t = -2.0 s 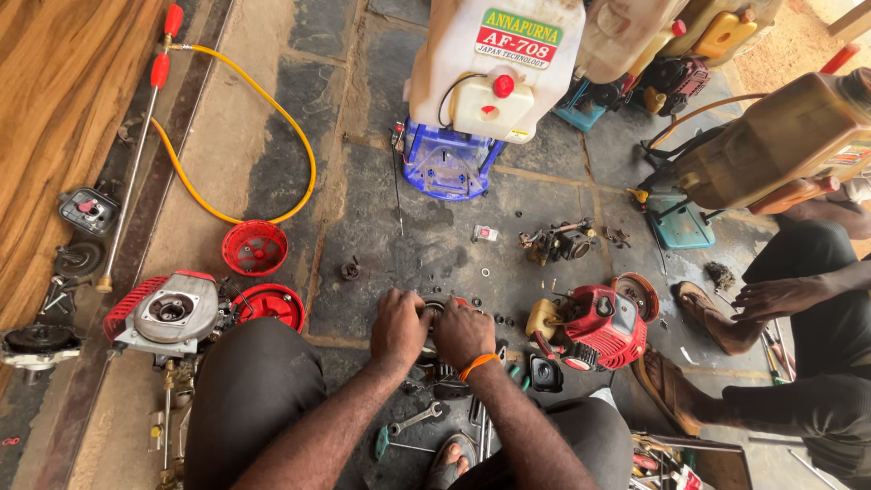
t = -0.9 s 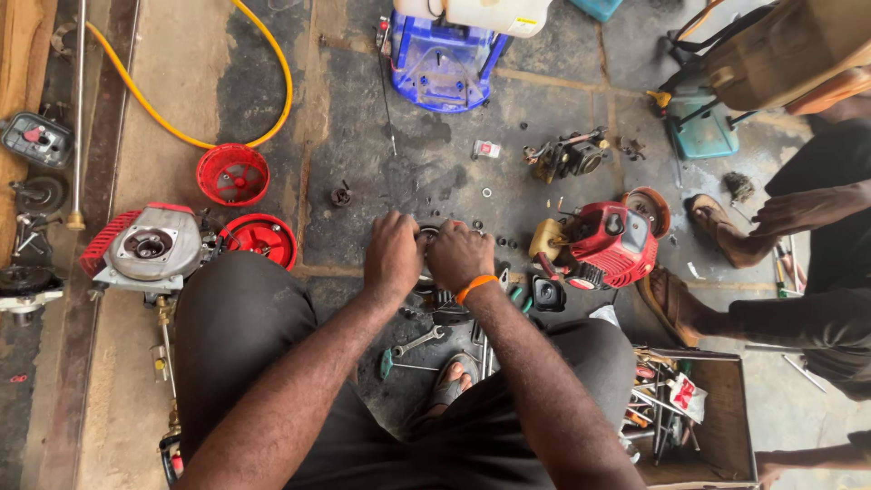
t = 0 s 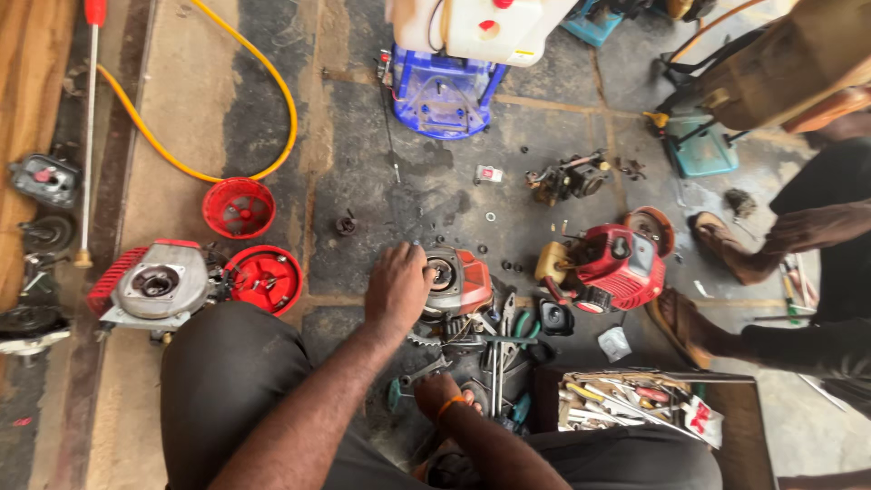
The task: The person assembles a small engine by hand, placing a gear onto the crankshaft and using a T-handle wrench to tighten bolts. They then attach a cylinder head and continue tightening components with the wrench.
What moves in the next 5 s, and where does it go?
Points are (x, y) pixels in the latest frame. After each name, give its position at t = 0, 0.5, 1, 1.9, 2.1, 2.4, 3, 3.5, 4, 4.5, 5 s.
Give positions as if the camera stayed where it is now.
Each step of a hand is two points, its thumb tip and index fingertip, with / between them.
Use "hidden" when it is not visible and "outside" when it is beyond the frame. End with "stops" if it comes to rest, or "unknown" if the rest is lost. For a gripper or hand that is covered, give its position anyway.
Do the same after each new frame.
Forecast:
small engine block with red shroud: (449, 286) (452, 289) (468, 265) (468, 265) (468, 265) (486, 266) (460, 281) (472, 276) (477, 271) (468, 272) (458, 280)
small teal-handled T hex key: (396, 395) (396, 395) (418, 403) (497, 382) (524, 375) (439, 300) (368, 287) (396, 290) (413, 244) (414, 259) (415, 274)
left hand: (432, 271)/(418, 262) (427, 251)/(404, 239) (417, 250)/(398, 246) (426, 317)/(415, 296) (413, 317)/(411, 291) (402, 275)/(407, 275) (366, 270)/(357, 246) (400, 272)/(402, 263) (435, 258)/(440, 239) (450, 265)/(452, 252) (447, 241)/(428, 238)
right hand: (419, 390)/(423, 388) (421, 400)/(422, 391) (422, 408)/(422, 404) (465, 353)/(463, 346) (457, 346)/(452, 336) (513, 270)/(523, 237) (424, 294)/(406, 239) (471, 272)/(465, 209) (488, 289)/(492, 227) (481, 297)/(482, 231) (456, 312)/(458, 241)

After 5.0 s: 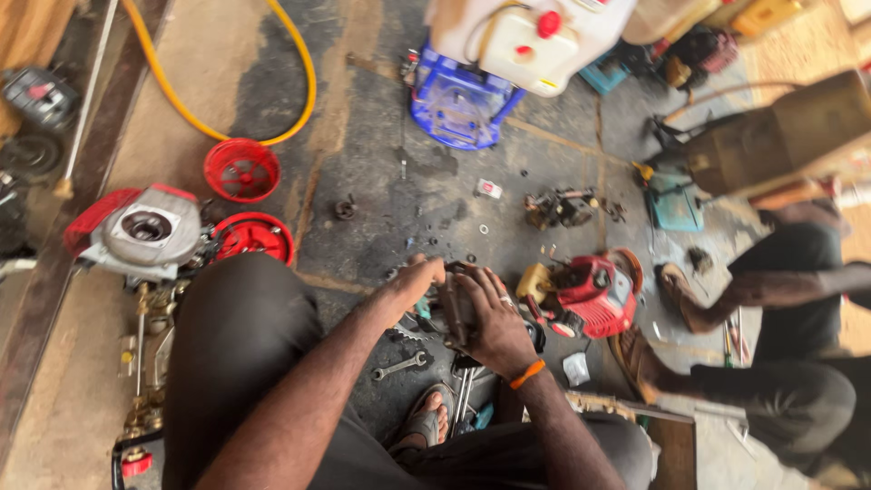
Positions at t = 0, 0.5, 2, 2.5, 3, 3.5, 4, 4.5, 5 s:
small engine block with red shroud: (456, 313) (453, 311) (458, 297) (458, 299) (457, 300) (459, 297) (463, 288) stops
small teal-handled T hex key: (423, 308) hidden (387, 254) (412, 308) (407, 298) (419, 299) (434, 279) hidden hidden
left hand: (448, 268)/(425, 258) (455, 263)/(428, 267) (376, 269)/(369, 259) (390, 307)/(393, 309) (387, 298)/(392, 299) (411, 300)/(406, 294) (420, 278)/(427, 246) (414, 271)/(414, 277) (428, 272)/(429, 255)
right hand: (447, 344)/(463, 272) (444, 341)/(478, 258) (499, 290)/(464, 309) (496, 288)/(463, 300) (495, 290)/(465, 305) (499, 288)/(470, 301) (499, 273)/(466, 287) stops

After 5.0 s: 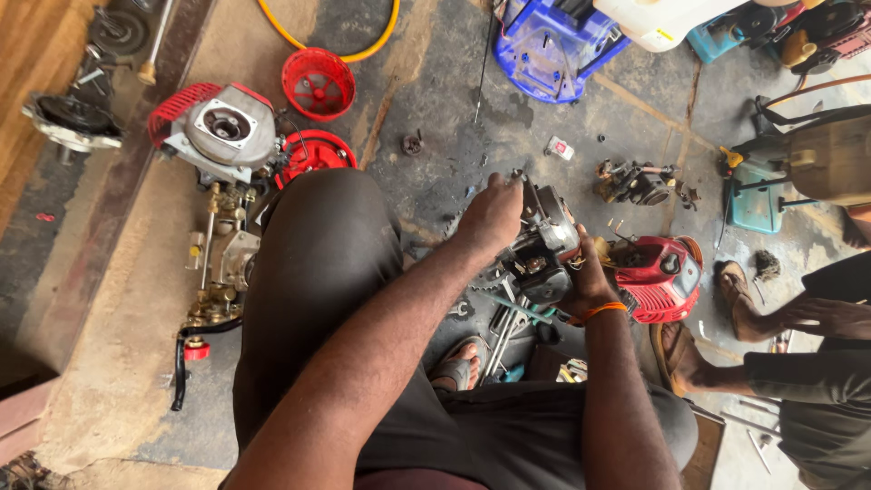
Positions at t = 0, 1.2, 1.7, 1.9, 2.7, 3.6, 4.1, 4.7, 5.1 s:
small engine block with red shroud: (542, 241) (511, 245) (506, 242) (517, 247) stops
long T-handle socket wrench with dark green grip: (513, 316) (513, 316) (579, 315) (614, 315) outside (712, 175) (728, 164) (712, 213) (739, 206)
left hand: (508, 213)/(512, 196) (474, 237)/(489, 174) (474, 245)/(490, 177) (476, 247)/(494, 180) (475, 241)/(508, 186) stops
right hand: (582, 227)/(540, 238) (559, 270)/(536, 267) (611, 346)/(604, 350) (577, 331)/(575, 336) outside/(833, 307) (745, 117)/(738, 86) (804, 110)/(707, 92) (678, 246)/(709, 202) (705, 225)/(723, 188)

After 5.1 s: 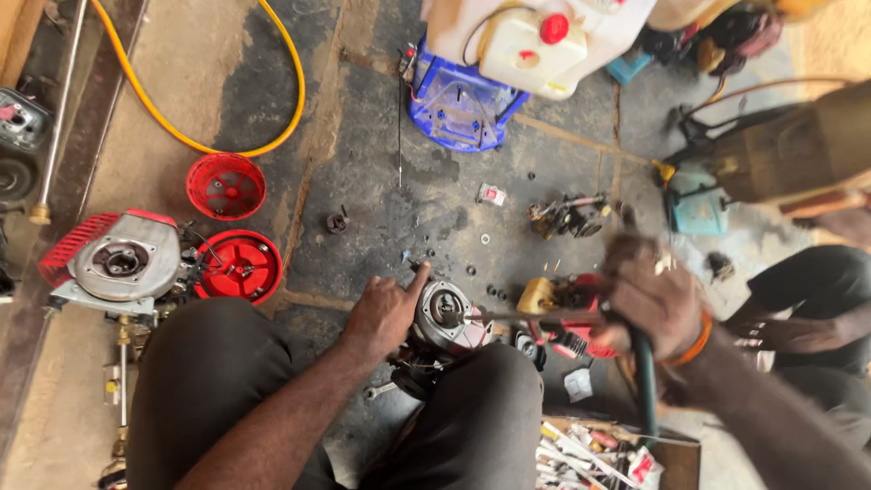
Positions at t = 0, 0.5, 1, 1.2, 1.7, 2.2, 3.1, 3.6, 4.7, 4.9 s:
long T-handle socket wrench with dark green grip: (599, 318) (589, 286) (578, 283) (579, 277) (587, 234) (569, 240) (588, 252) (596, 249) (587, 253) (586, 253)
right hand: (578, 331)/(596, 283) (588, 250)/(600, 258) (599, 219)/(612, 264) (596, 220)/(597, 233) (687, 203)/(607, 165) (568, 191)/(570, 152) (654, 195)/(599, 165) (704, 223)/(630, 210) (607, 190)/(626, 232) (618, 178)/(631, 234)

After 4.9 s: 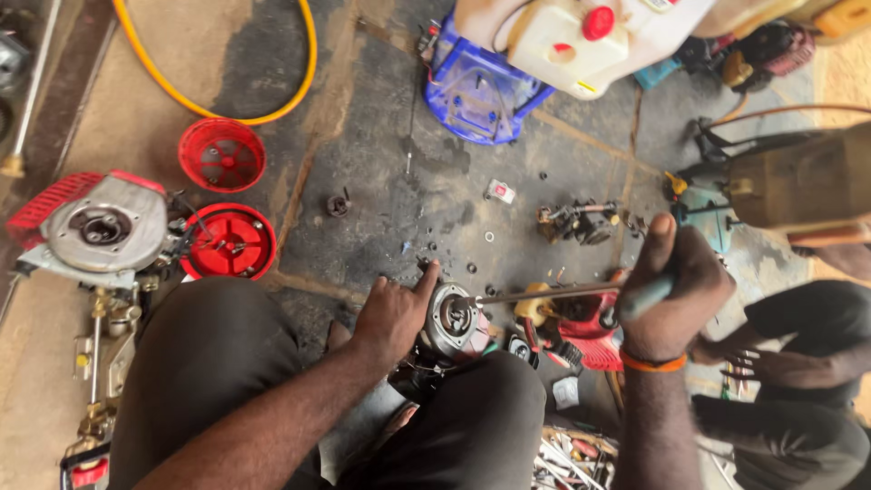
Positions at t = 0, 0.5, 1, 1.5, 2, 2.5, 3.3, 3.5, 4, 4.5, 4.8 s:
long T-handle socket wrench with dark green grip: (612, 289) (668, 270) (626, 284) (615, 316) (636, 314) (632, 318) (630, 328) (634, 337) (631, 346) (641, 353) (642, 360)
left hand: (401, 314)/(430, 261) (404, 306)/(429, 258) (400, 335)/(428, 256) (404, 321)/(430, 262) (399, 322)/(429, 257) (398, 316)/(429, 255) (397, 318)/(429, 254) (398, 317)/(429, 255) (399, 317)/(429, 260) (398, 317)/(430, 252) (407, 304)/(428, 249)
right hand: (665, 214)/(665, 274) (811, 262)/(731, 185) (706, 265)/(657, 205) (593, 335)/(641, 298) (667, 284)/(654, 285) (680, 274)/(663, 287) (754, 326)/(677, 261) (742, 336)/(694, 272) (676, 312)/(659, 322) (704, 304)/(674, 321) (671, 298)/(663, 294)

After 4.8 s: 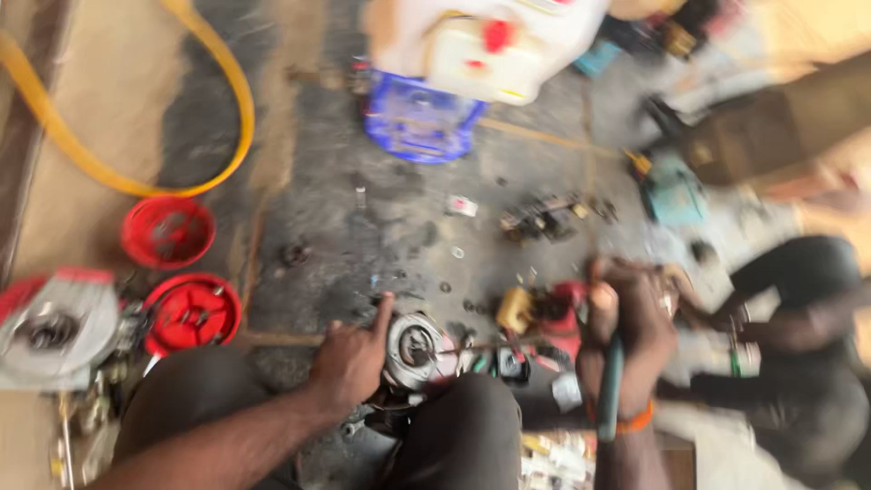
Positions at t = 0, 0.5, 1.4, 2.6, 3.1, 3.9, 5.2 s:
small engine block with red shroud: (416, 354) (378, 301) (379, 296) (407, 333) (428, 341) (420, 337) (421, 345)
long T-handle socket wrench with dark green grip: (578, 351) (501, 421) (487, 465) hidden hidden hidden hidden
left hand: (373, 333)/(380, 274) (354, 320)/(358, 249) (358, 313)/(352, 255) (354, 338)/(378, 282) (370, 336)/(397, 273) (365, 330)/(394, 267) (372, 331)/(401, 271)
right hand: (576, 289)/(580, 282) (521, 460)/(524, 458) (478, 478)/(444, 458) (524, 396)/(539, 402) (636, 460)/(627, 456) (444, 387)/(453, 382) (442, 378)/(446, 357)

